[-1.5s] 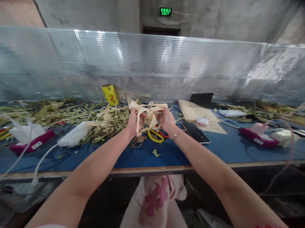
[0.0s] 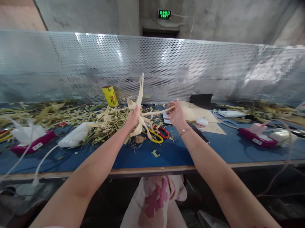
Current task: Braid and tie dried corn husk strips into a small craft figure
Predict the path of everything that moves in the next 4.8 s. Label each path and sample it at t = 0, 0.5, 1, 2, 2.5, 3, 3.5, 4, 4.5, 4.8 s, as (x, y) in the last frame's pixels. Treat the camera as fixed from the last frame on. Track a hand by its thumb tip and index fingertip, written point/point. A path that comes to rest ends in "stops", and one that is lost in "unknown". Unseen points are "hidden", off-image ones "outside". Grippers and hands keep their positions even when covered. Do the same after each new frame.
bunch of dried corn husks: (139, 117) (146, 120) (143, 120) (121, 107) (115, 104) (119, 106) (124, 109) (124, 109) (124, 109) hidden
wide pale corn husk leaf: (160, 112) (150, 131) (147, 139) (133, 146) (155, 118) (152, 111) (149, 109) (144, 114) (151, 118) (149, 120)
left hand: (139, 105)/(141, 114) (148, 112)/(146, 116) (147, 112)/(145, 117) unknown
right hand: (176, 99)/(171, 105) (148, 123)/(149, 124) (149, 122)/(150, 127) (141, 139)/(146, 144) (153, 109)/(153, 116) (152, 107)/(154, 110) (149, 116)/(150, 115) (149, 116)/(150, 118) (151, 116)/(153, 118) (151, 115)/(155, 117)

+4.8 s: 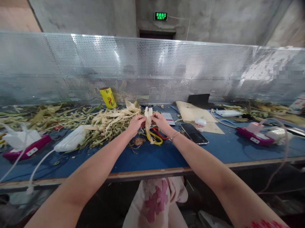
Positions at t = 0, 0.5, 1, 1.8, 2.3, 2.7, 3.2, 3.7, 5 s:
wide pale corn husk leaf: (148, 122) (148, 122) (150, 119) (150, 120) (155, 114) (161, 112) (147, 122) (147, 130) (137, 117)
narrow corn husk strip: hidden hidden hidden (145, 111) (139, 115) (131, 113) hidden hidden hidden
left hand: (148, 118)/(148, 120) (150, 119)/(147, 119) (148, 118)/(149, 120) (146, 117)/(146, 119) (140, 112)/(139, 114) (132, 113)/(130, 111) (148, 117)/(148, 119) (150, 118)/(148, 121) (140, 115)/(140, 118)
right hand: (150, 117)/(154, 119) (150, 118)/(152, 119) (148, 117)/(150, 116) (150, 114)/(152, 116) (158, 110)/(158, 112) (163, 107)/(164, 110) (147, 118)/(148, 117) (150, 115)/(150, 116) (154, 136)/(156, 135)

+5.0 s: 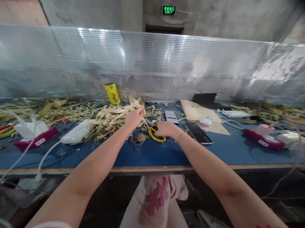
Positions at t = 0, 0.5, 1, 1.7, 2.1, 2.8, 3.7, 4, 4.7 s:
wide pale corn husk leaf: (140, 113) (137, 113) (132, 110) (134, 108) (136, 109) (134, 107) (133, 112) stops
red and yellow scissors: (155, 131) (157, 125) (154, 117) (151, 121) (153, 122) (158, 115) (160, 119) stops
left hand: (143, 111)/(144, 115) (142, 112)/(138, 115) (134, 106)/(134, 112) (135, 108)/(137, 111) (138, 108)/(139, 112) (132, 105)/(135, 108) (133, 109)/(133, 112) stops
right hand: (157, 133)/(159, 133) (158, 125)/(160, 128) (149, 122)/(157, 120) (146, 126)/(154, 124) (148, 122)/(155, 125) (155, 119)/(161, 118) (157, 122)/(163, 122) (158, 122)/(165, 122) (158, 121)/(166, 123)

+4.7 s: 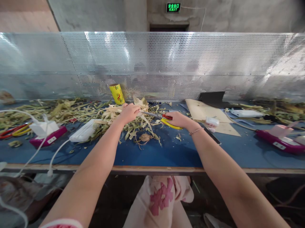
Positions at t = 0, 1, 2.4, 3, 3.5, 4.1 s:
wide pale corn husk leaf: (139, 112) (137, 112) (137, 112) (139, 111) (139, 111) (135, 105)
left hand: (138, 110)/(138, 113) (137, 109)/(137, 112) (137, 108)/(138, 111) (139, 109)/(139, 112) (139, 109)/(139, 112) (134, 104)/(136, 105)

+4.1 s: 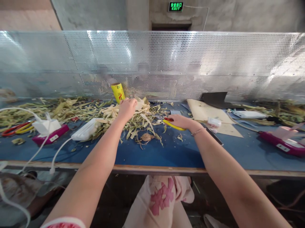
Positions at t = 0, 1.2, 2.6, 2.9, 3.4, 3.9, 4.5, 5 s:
wide pale corn husk leaf: (137, 104) (155, 128) (154, 126) (156, 126) (157, 127) (153, 125) (159, 126) (154, 122)
red and yellow scissors: (167, 121) (163, 134) stops
left hand: (135, 103)/(137, 105) (157, 114)/(156, 116) (156, 112)/(154, 114) (156, 111)/(153, 113) (158, 113)/(155, 115) (156, 110)/(152, 113) (158, 113)/(156, 114) (153, 111)/(152, 112)
right hand: (163, 123)/(170, 125) (158, 115)/(158, 117) (158, 114)/(157, 115) stops

